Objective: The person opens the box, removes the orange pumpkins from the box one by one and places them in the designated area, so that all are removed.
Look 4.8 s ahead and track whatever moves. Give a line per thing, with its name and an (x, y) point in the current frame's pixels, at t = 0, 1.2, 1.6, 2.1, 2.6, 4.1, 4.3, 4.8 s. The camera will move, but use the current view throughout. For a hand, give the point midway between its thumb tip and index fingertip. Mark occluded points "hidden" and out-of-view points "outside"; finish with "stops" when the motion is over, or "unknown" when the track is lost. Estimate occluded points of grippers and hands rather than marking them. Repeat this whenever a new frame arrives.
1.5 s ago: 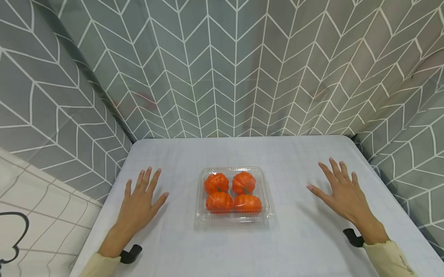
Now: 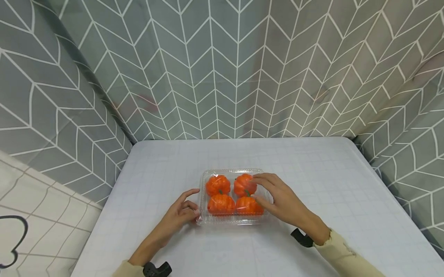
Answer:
right hand: (252, 192) (222, 214) (223, 214) (224, 213) (224, 212) (225, 212) (227, 212) (235, 212)

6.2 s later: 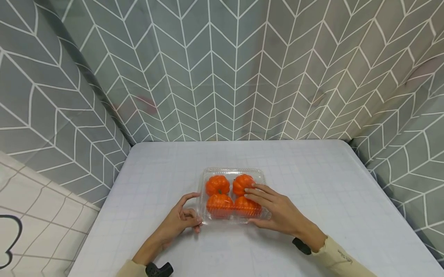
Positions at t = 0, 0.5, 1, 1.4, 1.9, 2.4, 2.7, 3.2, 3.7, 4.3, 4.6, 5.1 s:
clear plastic clamshell box: (233, 195) (234, 194) (233, 194) (233, 194) (233, 194) (233, 193) (235, 194) (234, 195) (235, 194) (235, 192) (234, 190) (234, 185)
right hand: (246, 211) (247, 206) (247, 206) (247, 206) (247, 205) (248, 203) (251, 198) (252, 200) (258, 186) (267, 170) (269, 163) (267, 150)

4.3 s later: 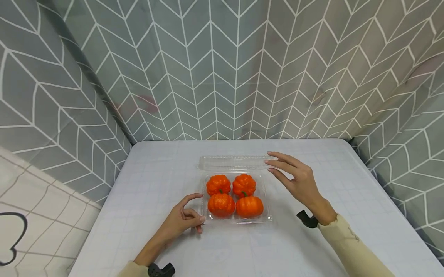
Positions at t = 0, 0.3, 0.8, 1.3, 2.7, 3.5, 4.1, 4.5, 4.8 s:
clear plastic clamshell box: (235, 190) (235, 188) (234, 184) stops
right hand: (267, 168) (269, 162) (267, 149) (269, 144) (257, 158) (257, 161) (257, 162) stops

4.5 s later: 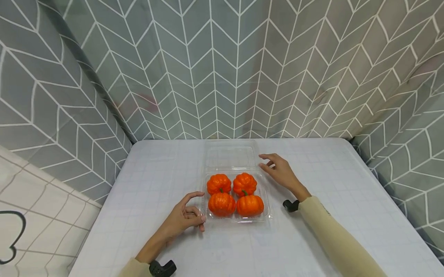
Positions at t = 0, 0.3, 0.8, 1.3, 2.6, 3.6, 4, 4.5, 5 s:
small orange pumpkin: (250, 205) (250, 205) (250, 205) (250, 205) (249, 206) (252, 200) (253, 197) (257, 195) (262, 189)
right hand: (259, 162) (261, 163) (256, 174) (250, 187) (245, 207) (249, 203) (250, 200) (254, 198) (259, 192)

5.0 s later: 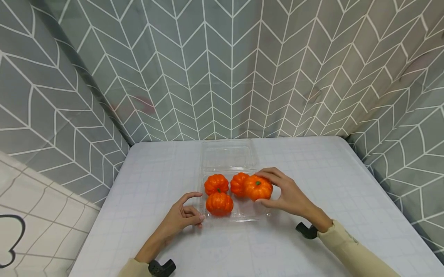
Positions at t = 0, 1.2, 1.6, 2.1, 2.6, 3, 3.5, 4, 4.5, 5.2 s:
small orange pumpkin: (258, 188) (271, 173) (275, 169) (279, 164) (281, 161) stops
right hand: (256, 191) (271, 175) (275, 171) (279, 166) (281, 162) (282, 160) (282, 159) (283, 160) (280, 157) (263, 161)

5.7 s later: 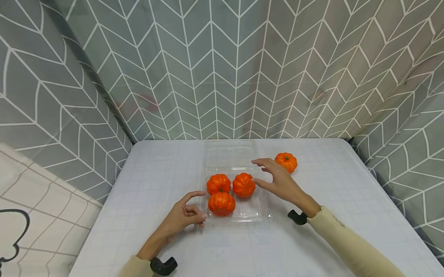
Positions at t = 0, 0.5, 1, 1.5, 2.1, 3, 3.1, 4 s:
small orange pumpkin: (221, 203) (221, 203) (221, 203) (219, 207) (219, 209) (222, 206) (224, 204) (238, 187)
right hand: (252, 173) (240, 185) (231, 194) (220, 205) (218, 205) (219, 208) (220, 206) (236, 189)

